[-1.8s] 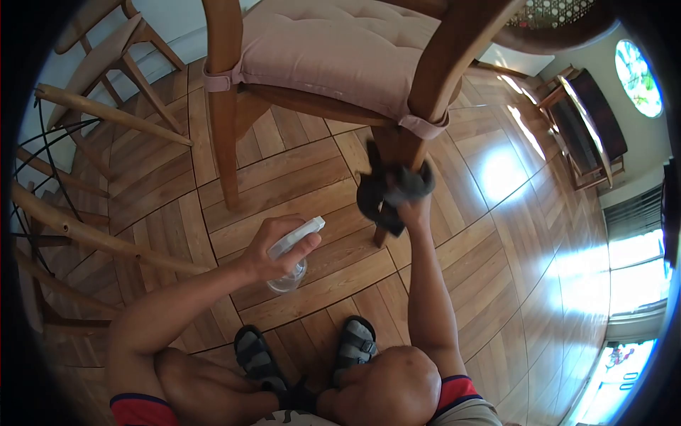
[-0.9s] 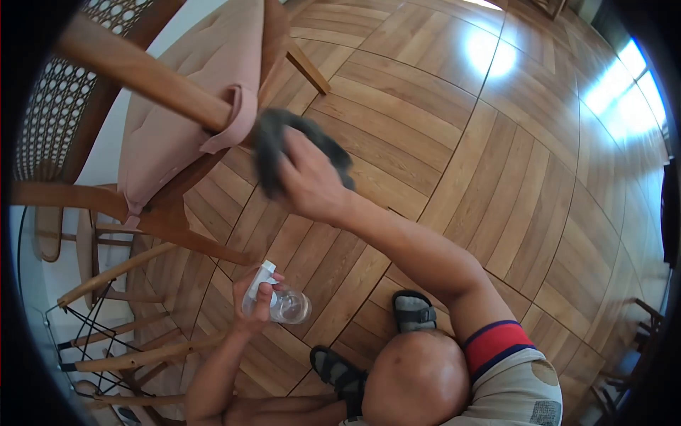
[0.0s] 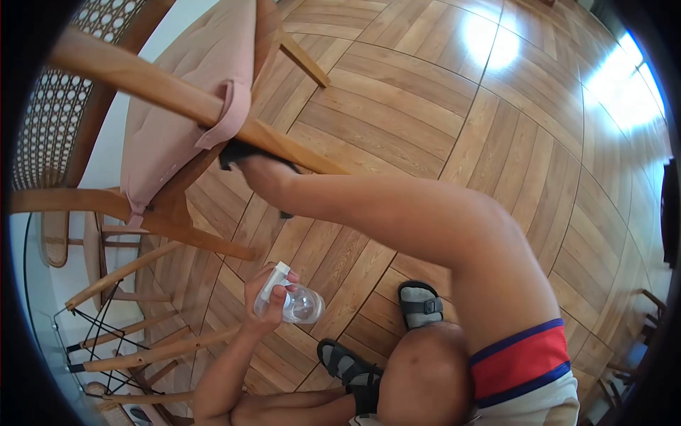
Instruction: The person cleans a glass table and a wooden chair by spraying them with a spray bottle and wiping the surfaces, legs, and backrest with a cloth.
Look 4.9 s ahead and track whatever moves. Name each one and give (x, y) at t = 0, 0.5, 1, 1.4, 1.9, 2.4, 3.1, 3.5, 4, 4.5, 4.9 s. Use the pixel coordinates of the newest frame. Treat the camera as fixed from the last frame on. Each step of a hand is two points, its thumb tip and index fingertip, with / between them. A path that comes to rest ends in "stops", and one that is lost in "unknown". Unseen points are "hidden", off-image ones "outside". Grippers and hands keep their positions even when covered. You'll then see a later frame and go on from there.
clear spray bottle with white trigger: (292, 300) (286, 296) (291, 291) (279, 289) (220, 257) (182, 265) (210, 281) (224, 304) stops
dark gray cloth: (250, 160) (296, 178) (312, 170) (344, 181) (294, 182) (212, 263) (231, 210) (309, 92) (368, 49) (232, 250) (286, 243)
wooden cane-back chair with pink cushion: (186, 112) (186, 112) (186, 112) (186, 112) (184, 125) (193, 127) (201, 116) stops
left hand: (282, 288)/(292, 281) (277, 283)/(289, 279) (283, 276)/(293, 272) (293, 283)/(286, 274) (187, 224)/(189, 211) (144, 228)/(147, 218) (186, 251)/(191, 248) (216, 268)/(222, 269) (218, 272)/(224, 272) (208, 275)/(212, 275) (211, 271)/(215, 267)
right hand: (267, 182)/(256, 166) (297, 177)/(308, 144) (303, 175)/(306, 147) (321, 180)/(329, 162) (268, 182)/(274, 166) (188, 264)/(198, 257) (225, 243)/(199, 216) (313, 49)/(309, 34) (410, 20)/(374, 12) (234, 296)/(226, 274) (288, 263)/(287, 258)

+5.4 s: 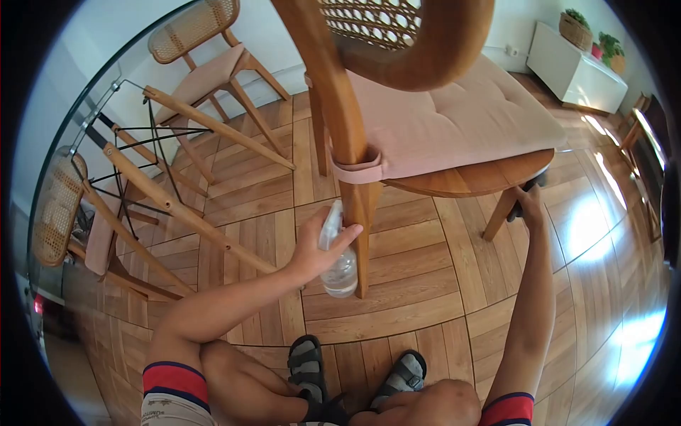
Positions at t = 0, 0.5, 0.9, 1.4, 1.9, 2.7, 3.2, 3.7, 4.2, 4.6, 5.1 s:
clear spray bottle with white trigger: (337, 256) (335, 217) (376, 158) (369, 314) (429, 298) (309, 172) (259, 282) (298, 274) (285, 257) (255, 253) outside
dark gray cloth: (526, 196) (508, 227) (489, 293) (581, 279) (549, 280) (459, 278) (347, 284) (503, 178) (488, 210) (504, 287) outside
wooden cane-back chair with pink cushion: (442, 122) (465, 131) (505, 155) (509, 166) (509, 160) (427, 130) (327, 135) (359, 127) (333, 123) (279, 56) outside
left hand: (360, 227)/(345, 223) (357, 190)/(345, 189) (389, 127)/(380, 130) (422, 306)/(431, 259) (475, 304)/(469, 262) (319, 140)/(307, 117) (265, 256)/(266, 228) (331, 265)/(317, 238) (303, 247)/(291, 241) (286, 241)/(280, 219) outside/(141, 418)
right hand: (508, 184)/(511, 181) (517, 217)/(530, 207) (480, 261)/(493, 262) (605, 253)/(599, 251) (588, 191)/(583, 184) (462, 236)/(476, 213) (348, 254)/(353, 238) (474, 157)/(489, 148) (471, 185)/(477, 170) (541, 263)/(543, 267) unknown

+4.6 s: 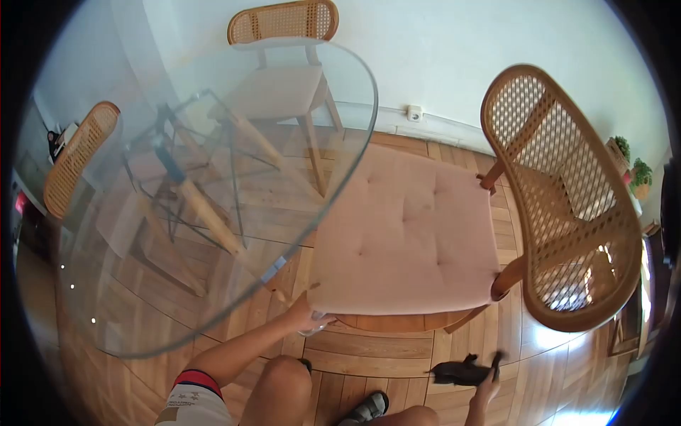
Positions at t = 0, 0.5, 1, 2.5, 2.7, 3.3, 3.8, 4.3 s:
clear spray bottle with white trigger: (314, 322) outside hidden (44, 157) (54, 157) (49, 169) (49, 182) (49, 186)
dark gray cloth: (464, 372) outside hidden (58, 161) (58, 175) (94, 112) (108, 107) (110, 133)
wooden cane-back chair with pink cushion: (410, 229) (431, 130) stops
left hand: (341, 320)/(340, 302) outside unknown
right hand: (494, 366)/(496, 367) outside unknown

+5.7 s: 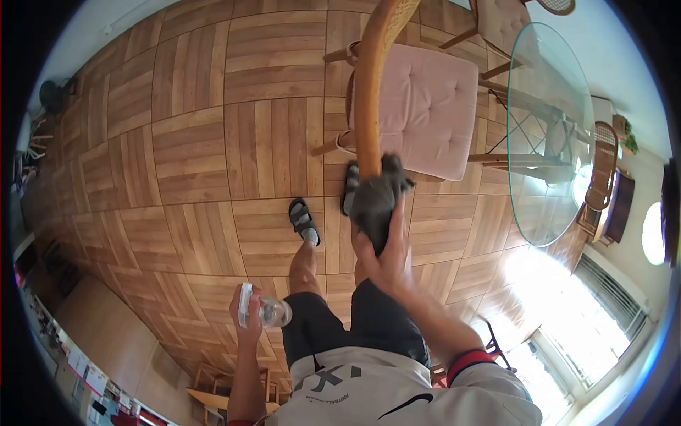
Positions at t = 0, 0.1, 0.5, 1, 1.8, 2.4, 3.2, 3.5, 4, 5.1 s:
clear spray bottle with white trigger: (265, 310) (266, 310) (313, 293) (326, 289) (298, 286) (222, 232) (285, 178) (298, 182) (308, 171) (275, 176)
dark gray cloth: (378, 202) (373, 204) (371, 87) (362, 95) (395, 198) (336, 213) (351, 126) (371, 153) (359, 191) (330, 147)
left hand: (253, 296)/(257, 295) (257, 295)/(260, 294) (300, 279)/(300, 280) (313, 274)/(312, 276) (289, 273)/(293, 276) (224, 227)/(228, 225) (294, 174)/(295, 174) (306, 179)/(307, 179) (320, 163)/(314, 163) (273, 162)/(272, 159)
right hand: (365, 236)/(398, 193) (372, 230)/(400, 183) (378, 65)/(393, 59) (367, 60)/(367, 66) (410, 203)/(391, 193) (359, 229)/(350, 216) (345, 118)/(347, 111) (385, 155)/(396, 146) (382, 192)/(369, 178) (320, 140)/(331, 134)

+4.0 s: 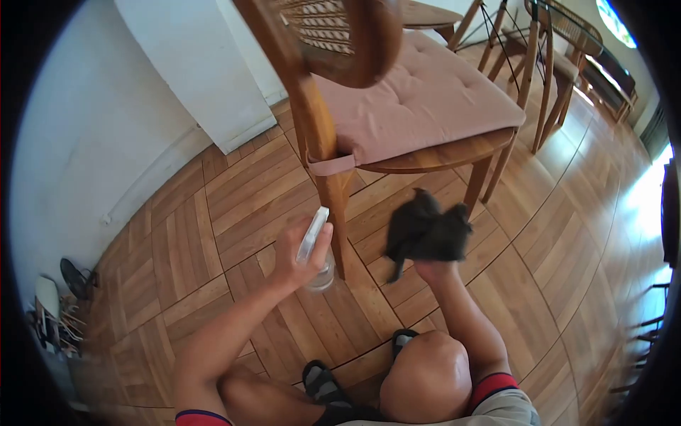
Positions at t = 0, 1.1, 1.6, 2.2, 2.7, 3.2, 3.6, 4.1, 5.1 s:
clear spray bottle with white trigger: (317, 256) (269, 293) (272, 289) (273, 288) (267, 283) (261, 278) (284, 282) (287, 292) (277, 292)
dark gray cloth: (427, 232) (345, 217) (336, 211) (342, 201) (341, 242) (441, 217) (411, 164) (400, 176) (514, 134)
left hand: (327, 226)/(322, 237) (248, 261)/(253, 266) (259, 260)/(263, 266) (264, 262)/(267, 268) (267, 260)/(271, 265) (269, 261)/(274, 264) (300, 266)/(304, 270) (305, 275)/(305, 281) (283, 277)/(288, 279)
right hand: (462, 201)/(422, 192) (322, 214)/(331, 195) (318, 199)/(306, 190) (318, 195)/(328, 180) (323, 245)/(329, 232) (450, 233)/(449, 211) (389, 173)/(388, 155) (378, 178)/(376, 163) (489, 126)/(489, 115)

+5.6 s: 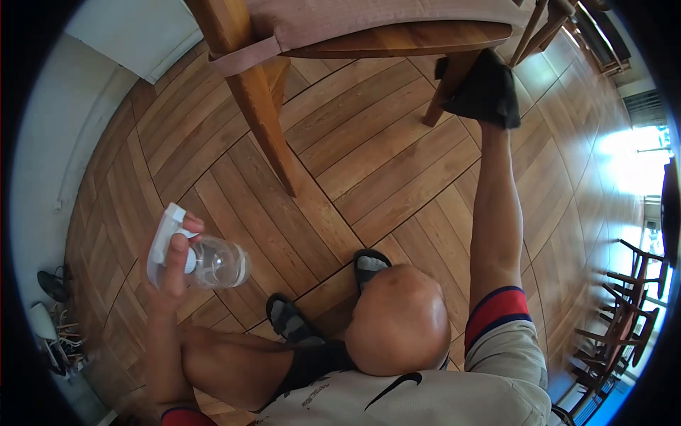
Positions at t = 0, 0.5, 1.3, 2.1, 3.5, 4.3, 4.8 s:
clear spray bottle with white trigger: (202, 259) (221, 244) (209, 234) (211, 268) (204, 288) (202, 282) (195, 284)
dark gray cloth: (481, 89) (468, 75) (245, 108) (500, 110) (401, 180) (352, 184) (307, 175)
left hand: (181, 237)/(196, 228) (186, 219)/(195, 214) (161, 200)/(174, 196) (214, 232)/(218, 227) (224, 280)/(220, 270) (223, 288)/(214, 276) (220, 291)/(219, 269)
right hand: (464, 70)/(466, 57) (428, 25)/(481, 24) (242, 87)/(246, 60) (510, 88)/(502, 82) (413, 208)/(400, 157) (358, 165)/(349, 154) (310, 162)/(338, 129)

